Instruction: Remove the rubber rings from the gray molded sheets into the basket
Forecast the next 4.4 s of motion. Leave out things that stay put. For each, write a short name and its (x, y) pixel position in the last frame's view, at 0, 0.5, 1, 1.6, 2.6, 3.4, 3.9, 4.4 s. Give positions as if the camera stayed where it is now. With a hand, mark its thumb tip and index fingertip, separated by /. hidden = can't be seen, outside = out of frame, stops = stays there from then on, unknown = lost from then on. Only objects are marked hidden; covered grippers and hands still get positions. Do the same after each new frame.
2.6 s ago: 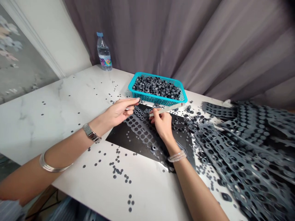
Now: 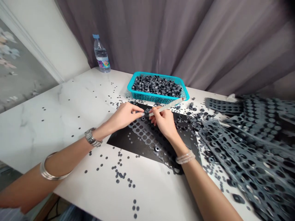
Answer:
white craft knife: (166, 106) (164, 106) (178, 104) (174, 105) (163, 105) (172, 105) stops
left hand: (143, 115)/(145, 113) (144, 120)/(147, 122) (135, 104)/(133, 104) (138, 105)/(139, 104) (145, 115)/(146, 117) (138, 103)/(140, 102) (142, 93)/(142, 94) (148, 60)/(152, 65)
right hand: (153, 107)/(149, 114) (149, 110)/(147, 118) (162, 102)/(158, 108) (161, 103)/(157, 109) (148, 108)/(147, 114) (158, 102)/(154, 108) stops

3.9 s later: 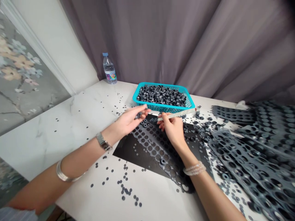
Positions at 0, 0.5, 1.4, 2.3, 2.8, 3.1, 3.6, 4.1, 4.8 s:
white craft knife: (176, 114) (176, 113) (166, 113) (173, 113) (173, 111) (167, 111) (165, 110) (171, 111) (169, 111)
handful of black rubber rings: hidden hidden hidden (142, 113) (143, 114) (133, 118) (133, 117) (134, 116) (136, 116)
left hand: (147, 103)/(147, 104) (153, 71)/(156, 75) (145, 126)/(149, 125) (140, 113)/(141, 112) (140, 113)/(142, 112) (136, 113)/(140, 113) (146, 120)/(149, 122) (139, 111)/(139, 111) (137, 110)/(139, 110)
right hand: (163, 111)/(159, 118) (164, 111)/(159, 118) (153, 116)/(150, 123) (160, 111)/(156, 117) (159, 110)/(156, 117) (155, 111)/(152, 117) (152, 113)/(149, 119) (158, 109)/(155, 115) (155, 110)/(152, 116)

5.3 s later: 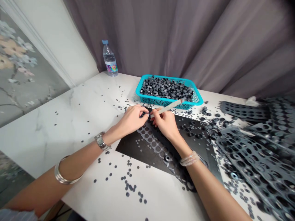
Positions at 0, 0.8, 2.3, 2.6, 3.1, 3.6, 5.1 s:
white craft knife: (168, 107) (175, 106) (167, 103) (162, 101) (176, 102) (172, 103) (170, 102)
handful of black rubber rings: (138, 113) (135, 113) hidden hidden (135, 112) (138, 113) (131, 109)
left hand: (146, 114)/(149, 114) (142, 106)/(142, 106) (147, 112)/(149, 112) (148, 114)/(149, 117) (142, 105)/(142, 104) (142, 105)/(146, 102) (137, 102)/(136, 102)
right hand: (153, 110)/(151, 116) (161, 105)/(156, 111) (154, 105)/(150, 111) (152, 106)/(149, 112) (162, 100)/(158, 106) (158, 102)/(155, 107) (156, 103)/(152, 108)

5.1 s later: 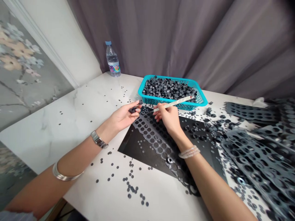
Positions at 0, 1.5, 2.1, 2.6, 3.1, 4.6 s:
white craft knife: (173, 103) (167, 102) (165, 103) (171, 103) (171, 105) (160, 101)
left hand: (139, 103)/(138, 103) (141, 105)/(146, 101) (147, 111)/(148, 113) (137, 98)/(136, 98) (141, 102)/(142, 101) (144, 114)/(147, 115)
right hand: (159, 103)/(155, 109) (153, 104)/(152, 110) (152, 105)/(150, 110) (157, 102)/(153, 107) (156, 103)/(154, 109) (148, 106)/(146, 112)

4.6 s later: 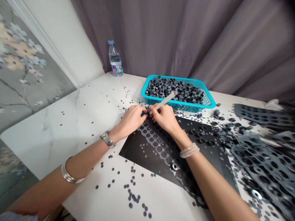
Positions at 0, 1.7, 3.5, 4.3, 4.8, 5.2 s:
white craft knife: (164, 102) (274, 75) hidden hidden outside (233, 146)
gray perforated rubber sheet: (165, 152) (165, 152) outside hidden hidden hidden
gray molded sheet with rows of rings: hidden hidden hidden hidden (234, 126) (168, 122)
left hand: (147, 115)/(150, 117) (186, 58)/(184, 63) (255, 147)/(256, 136) unknown
right hand: (151, 107)/(149, 113) (238, 64)/(225, 71) unknown

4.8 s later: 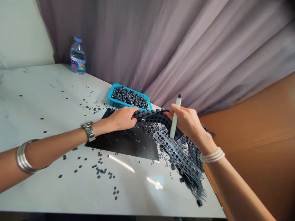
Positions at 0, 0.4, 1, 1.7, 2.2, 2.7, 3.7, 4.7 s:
white craft knife: (176, 117) (155, 128) (154, 152) (174, 137) (169, 169) (163, 175) (160, 177) (167, 166)
gray molded sheet with rows of rings: (156, 118) (128, 119) (120, 143) (123, 133) (117, 130) stops
left hand: (133, 118)/(139, 111) (104, 117)/(122, 113) (110, 125)/(112, 125) (119, 123)/(121, 124) (144, 171)/(147, 154) stops
right hand: (166, 113)/(173, 116) (146, 125)/(151, 128) (152, 146)/(153, 146) (166, 127)/(157, 126) (154, 155)/(151, 151) (152, 159)/(147, 150) (150, 160)/(147, 156) (157, 149)/(156, 142)

